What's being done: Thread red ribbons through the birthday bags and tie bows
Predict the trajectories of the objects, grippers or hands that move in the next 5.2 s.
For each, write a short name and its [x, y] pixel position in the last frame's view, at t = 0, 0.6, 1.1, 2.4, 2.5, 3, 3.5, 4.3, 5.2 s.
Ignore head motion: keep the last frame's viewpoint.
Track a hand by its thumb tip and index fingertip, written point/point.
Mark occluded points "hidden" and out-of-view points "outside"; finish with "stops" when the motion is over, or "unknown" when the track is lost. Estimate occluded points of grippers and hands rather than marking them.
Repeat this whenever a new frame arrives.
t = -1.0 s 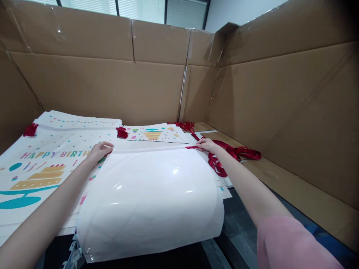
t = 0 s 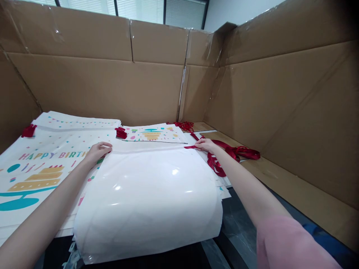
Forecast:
white plastic gift bag: [151, 196] [150, 196] [152, 191] [153, 184] [153, 184] [153, 184] [155, 185] [154, 188] [154, 183]
red drawstring ribbon: [190, 148] [191, 147] [192, 150] [192, 153] [192, 153] [192, 152] [191, 147] [110, 151] [194, 142]
left hand: [114, 150]/[113, 147] [114, 150]/[111, 146] [114, 149]/[110, 147] [114, 146]/[109, 146] [114, 146]/[110, 146] [113, 148]/[109, 147] [112, 149]/[110, 150] [114, 147]/[112, 150] [175, 130]/[174, 133]
right hand: [194, 146]/[196, 145] [195, 146]/[198, 144] [195, 144]/[198, 144] [196, 146]/[199, 145] [196, 146]/[199, 145] [196, 144]/[199, 144] [196, 144]/[199, 144] [178, 144]/[176, 142] [181, 145]/[177, 142]

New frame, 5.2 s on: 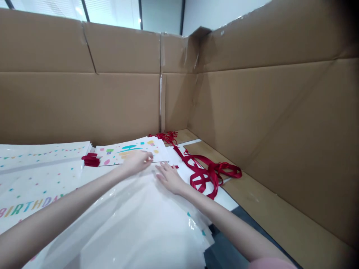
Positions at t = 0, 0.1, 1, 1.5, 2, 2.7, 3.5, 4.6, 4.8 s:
red drawstring ribbon: [175, 167] [176, 168] [153, 178] stops
long red ribbon: hidden hidden [178, 151] [172, 144] [157, 128] [97, 134] [67, 178] [78, 184] [80, 186]
tangled bunch of red ribbons: [212, 172] [212, 172] [201, 168] [204, 162] [207, 163] [212, 170] stops
left hand: [151, 159]/[151, 162] [171, 168]/[171, 172] [172, 150]/[170, 155] [162, 132]/[161, 137] [139, 109]/[139, 116] [1, 99]/[16, 105] outside outside outside
right hand: [160, 175]/[158, 167] [181, 170]/[174, 168] [224, 167]/[222, 166] [228, 161]/[224, 161] [236, 161]/[229, 159] [234, 162]/[228, 160] [166, 178]/[171, 181] [181, 177]/[183, 179] [185, 179]/[184, 176]

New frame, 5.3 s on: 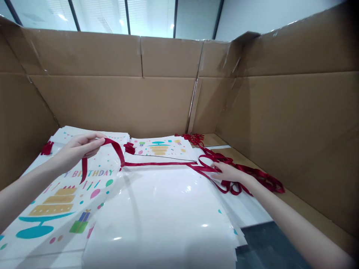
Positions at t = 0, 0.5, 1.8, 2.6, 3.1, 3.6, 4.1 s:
long red ribbon: [140, 164] [143, 179] [158, 160] [149, 177] stops
left hand: [104, 139]/[105, 143] [138, 169]/[137, 176] [109, 159]/[101, 165] [101, 171]/[95, 179] [115, 176]/[116, 181] [138, 177]/[136, 183] [136, 175]/[132, 184]
right hand: [211, 174]/[211, 170] [144, 174]/[148, 182] [235, 161]/[241, 162] [212, 167]/[205, 161] [176, 217]/[166, 196] [161, 189]/[154, 175] [165, 179]/[170, 188]

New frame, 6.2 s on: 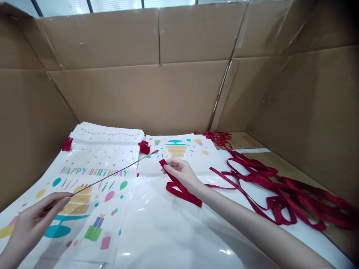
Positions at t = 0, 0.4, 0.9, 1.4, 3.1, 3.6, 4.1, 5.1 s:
white plastic gift bag: [182, 220] [182, 220] [182, 220] [182, 220] [182, 220] [182, 220] [182, 220] [181, 212]
long red ribbon: [182, 191] [181, 191] [182, 193] [175, 200] [153, 207] [145, 219] [128, 209] [119, 200]
long wire threading needle: [104, 179] [101, 187] [101, 195] hidden [43, 212] hidden hidden [89, 159]
left hand: [67, 202]/[70, 200] [70, 205]/[74, 201] [76, 209]/[80, 205] unknown
right hand: [164, 166]/[162, 167] [162, 165]/[161, 166] [164, 168]/[162, 164] [154, 171]/[155, 177] [149, 163]/[136, 186] [175, 141]/[173, 151] [132, 91]/[133, 95] [137, 161]/[135, 160]

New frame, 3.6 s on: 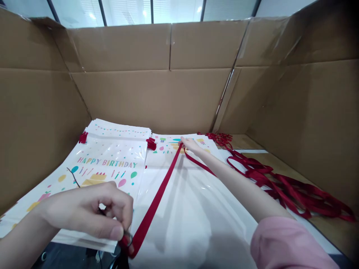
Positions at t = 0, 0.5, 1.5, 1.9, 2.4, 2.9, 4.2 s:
white plastic gift bag: [188, 213] [188, 213] [184, 202] [185, 204] stops
long red ribbon: [159, 194] [149, 181] [132, 185] [130, 183] stops
long wire threading needle: [90, 199] [70, 209] [107, 150] [100, 148] [100, 149] [105, 149] [116, 152]
left hand: [126, 231]/[119, 236] [116, 240]/[107, 243] [145, 163]/[143, 166] [143, 161]/[139, 162] [143, 161]/[139, 162] [146, 163]/[142, 166] [149, 165]/[143, 167]
right hand: [182, 137]/[179, 146] [150, 92]/[149, 96] [146, 154]/[145, 154] [148, 161]/[148, 163] [147, 163]/[147, 165] stops

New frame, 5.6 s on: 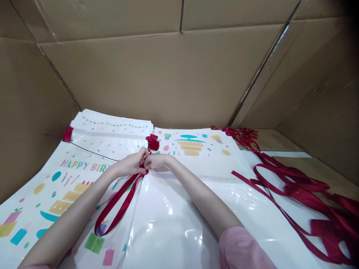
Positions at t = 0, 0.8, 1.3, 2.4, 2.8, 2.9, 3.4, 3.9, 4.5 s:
long red ribbon: [118, 202] [118, 201] [117, 196] [122, 181] [128, 178] [128, 176] [119, 173] [119, 173] [123, 171]
long wire threading needle: [107, 157] [108, 158] [103, 159] [99, 162] [110, 159] [104, 159] [115, 160] [115, 161] [124, 161]
left hand: [146, 170]/[146, 160] [148, 172]/[146, 160] [138, 171]/[137, 170] [131, 170]/[131, 171] [140, 168]/[140, 170] [138, 164]/[135, 167] [105, 146]/[96, 152] [107, 145]/[100, 150] [118, 150]/[114, 153]

